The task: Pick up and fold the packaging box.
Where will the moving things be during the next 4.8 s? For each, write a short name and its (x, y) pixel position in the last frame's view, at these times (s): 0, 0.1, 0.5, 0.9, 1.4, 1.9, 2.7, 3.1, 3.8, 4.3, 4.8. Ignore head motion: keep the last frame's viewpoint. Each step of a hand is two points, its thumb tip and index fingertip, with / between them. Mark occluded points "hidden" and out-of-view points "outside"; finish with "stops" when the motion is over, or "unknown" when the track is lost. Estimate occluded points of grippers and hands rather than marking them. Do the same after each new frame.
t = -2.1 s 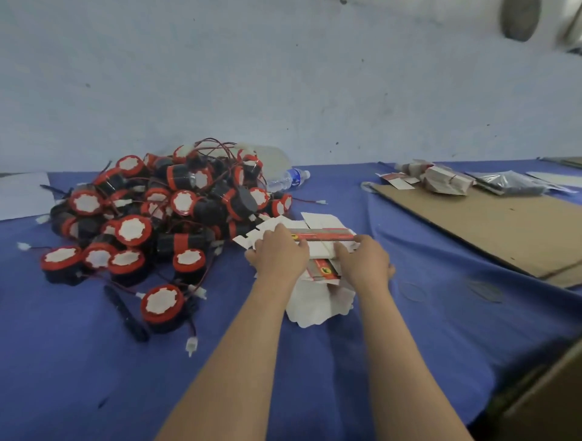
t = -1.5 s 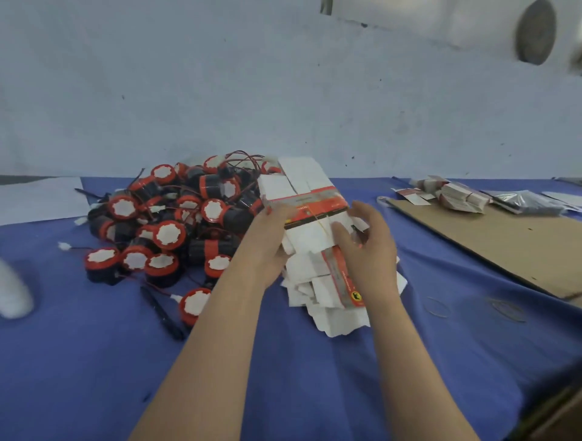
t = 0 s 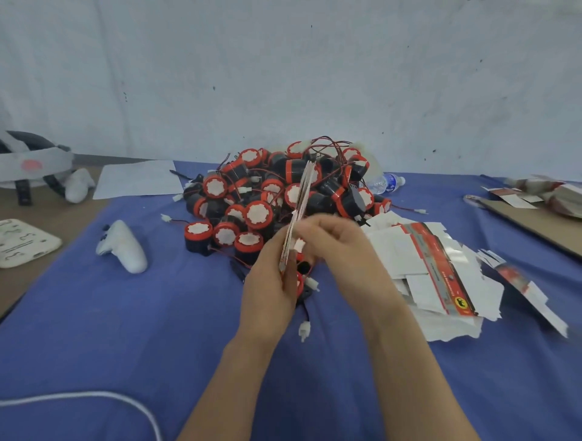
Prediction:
red and white packaging box: hidden hidden hidden hidden hidden hidden (446, 248) (341, 194) (160, 208) (292, 249) (284, 224)
bundle of flat box blanks: (298, 214) (299, 238) (313, 246) (310, 221) (298, 228) (240, 217) (449, 283) (445, 267) (485, 335) stops
left hand: (294, 251)/(301, 227) (297, 258)/(309, 242) (304, 269)/(309, 242) (296, 266)/(305, 245) (303, 261)/(319, 245) (226, 230)/(235, 219) (405, 238)/(394, 231) (309, 209)/(313, 205) (121, 217)/(131, 218) (250, 225)/(252, 223) (268, 242)/(276, 225)
right hand: (296, 222)/(289, 241) (288, 185)/(282, 202) (293, 191)/(286, 201) (290, 225)/(284, 232) (279, 237)/(287, 248) (359, 266)/(370, 280) (512, 269)/(508, 265) (445, 266)/(456, 252) (316, 216)/(305, 222) (318, 239)/(314, 237) (296, 238)/(330, 206)

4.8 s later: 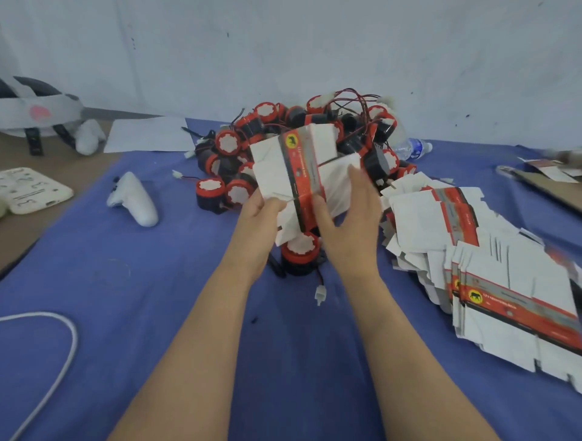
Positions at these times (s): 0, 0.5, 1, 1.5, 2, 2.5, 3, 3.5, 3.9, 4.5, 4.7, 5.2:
red and white packaging box: (302, 180) (332, 182) (316, 188) (315, 190) (303, 162) (303, 174) (303, 170) (300, 178) (313, 174) (316, 186) (330, 186) (285, 182)
left hand: (283, 198)/(293, 179) (301, 202)/(323, 176) (282, 203)/(290, 175) (278, 194)/(288, 174) (288, 182)/(278, 157) (290, 182)/(268, 151) (291, 185)/(283, 145) (293, 182)/(266, 145) (302, 187)/(295, 150) (297, 190)/(289, 157) (303, 186)/(304, 156) (267, 191)/(252, 160)
right hand: (314, 196)/(353, 163) (294, 198)/(369, 158) (316, 186)/(341, 152) (319, 206)/(345, 154) (314, 208)/(337, 158) (344, 203)/(347, 158) (321, 182)/(319, 159) (315, 200)/(322, 171) (337, 188)/(325, 175) (336, 194)/(337, 186) (344, 195)/(348, 190) (315, 184)/(304, 168)

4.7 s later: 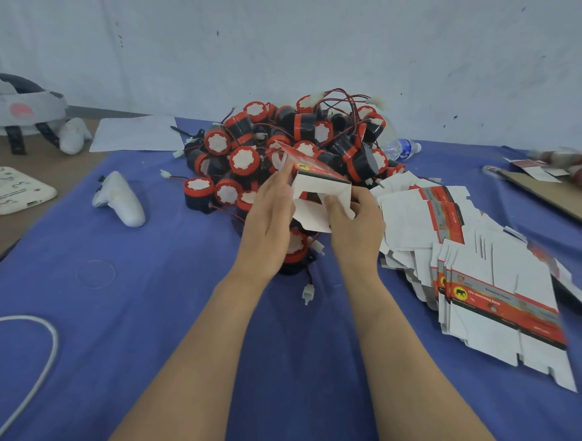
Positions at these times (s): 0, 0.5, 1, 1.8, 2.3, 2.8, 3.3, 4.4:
red and white packaging box: (318, 185) (273, 181) (288, 186) (321, 196) (301, 179) (296, 182) (291, 167) (288, 172)
left hand: (291, 185)/(292, 155) (255, 191)/(240, 159) (272, 192)/(258, 154) (311, 222)/(299, 162) (306, 185)/(271, 147) (287, 192)/(259, 160) (259, 162)/(267, 171) (273, 174)/(257, 165)
right hand: (333, 194)/(336, 189) (303, 183)/(293, 168) (314, 188)/(319, 159) (328, 200)/(328, 188) (322, 185)/(307, 176) (302, 196)/(318, 174) (325, 175)/(314, 175) (302, 183)/(319, 164)

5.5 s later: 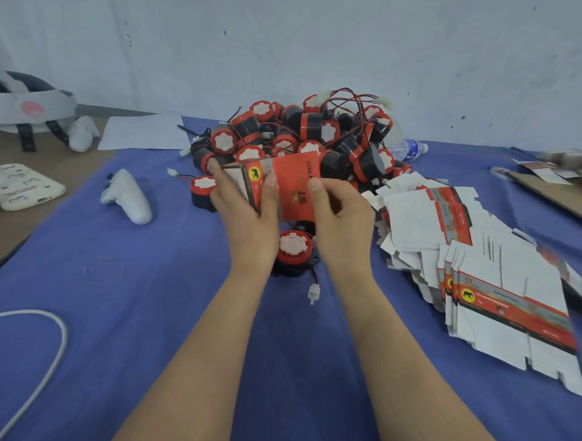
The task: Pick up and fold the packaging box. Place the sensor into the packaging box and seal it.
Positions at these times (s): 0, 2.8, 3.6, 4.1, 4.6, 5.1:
red and white packaging box: (282, 185) (265, 185) (274, 237) (288, 245) (285, 238) (303, 246)
red and black wired sensor: (294, 251) (310, 238) (281, 215) (296, 224) (290, 229) (290, 241)
left hand: (269, 174)/(211, 159) (245, 181)/(263, 169) (261, 201)/(284, 204) (275, 209)/(297, 222) (283, 207)/(280, 207) (298, 232)/(287, 212)
right hand: (314, 180)/(304, 182) (294, 241)/(313, 245) (267, 226)/(286, 188) (276, 233)/(295, 206) (278, 232)/(289, 229) (340, 200)/(340, 202)

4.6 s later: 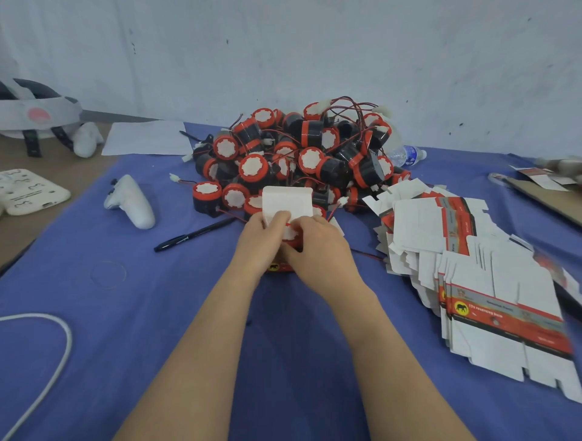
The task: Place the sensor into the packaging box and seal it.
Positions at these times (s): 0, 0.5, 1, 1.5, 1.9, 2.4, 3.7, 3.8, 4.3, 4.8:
red and white packaging box: (286, 244) (304, 252) (308, 255) (298, 246) stops
red and black wired sensor: (291, 235) (292, 247) (298, 249) (291, 241) (292, 241) (289, 240) (295, 242) stops
left hand: (285, 213)/(281, 213) (298, 238)/(288, 218) (304, 240)/(294, 225) (288, 229)/(272, 219) (287, 230)/(273, 218) (290, 228)/(275, 221) (292, 230)/(273, 218) stops
right hand: (279, 237)/(290, 234) (340, 206)/(340, 208) (335, 210)/(322, 202) (318, 237)/(309, 243) (313, 223)/(299, 202) (291, 220)/(294, 225) (317, 238)/(314, 220) (314, 235)/(315, 217) (310, 239)/(318, 216) (323, 234)/(312, 237)

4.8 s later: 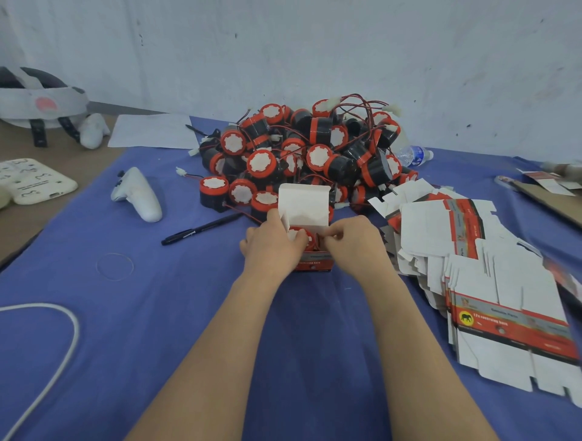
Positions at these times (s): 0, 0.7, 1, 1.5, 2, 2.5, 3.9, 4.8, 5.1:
red and white packaging box: (307, 244) (306, 243) (309, 244) (311, 245) (303, 236) (314, 239) (318, 244) (316, 242) (399, 197)
left hand: (299, 226)/(280, 213) (299, 226)/(280, 215) (300, 227)/(280, 215) (305, 229)/(285, 217) (296, 224)/(277, 211) (297, 212)/(304, 209) (313, 226)/(317, 215) (301, 236)/(293, 217) (385, 183)/(371, 149)
right hand: (331, 232)/(320, 234) (318, 233)/(316, 225) (322, 237)/(315, 236) (326, 245)/(314, 244) (317, 222)/(326, 206) (324, 229)/(341, 194) (324, 231)/(321, 216) (331, 230)/(327, 223) (427, 198)/(437, 167)

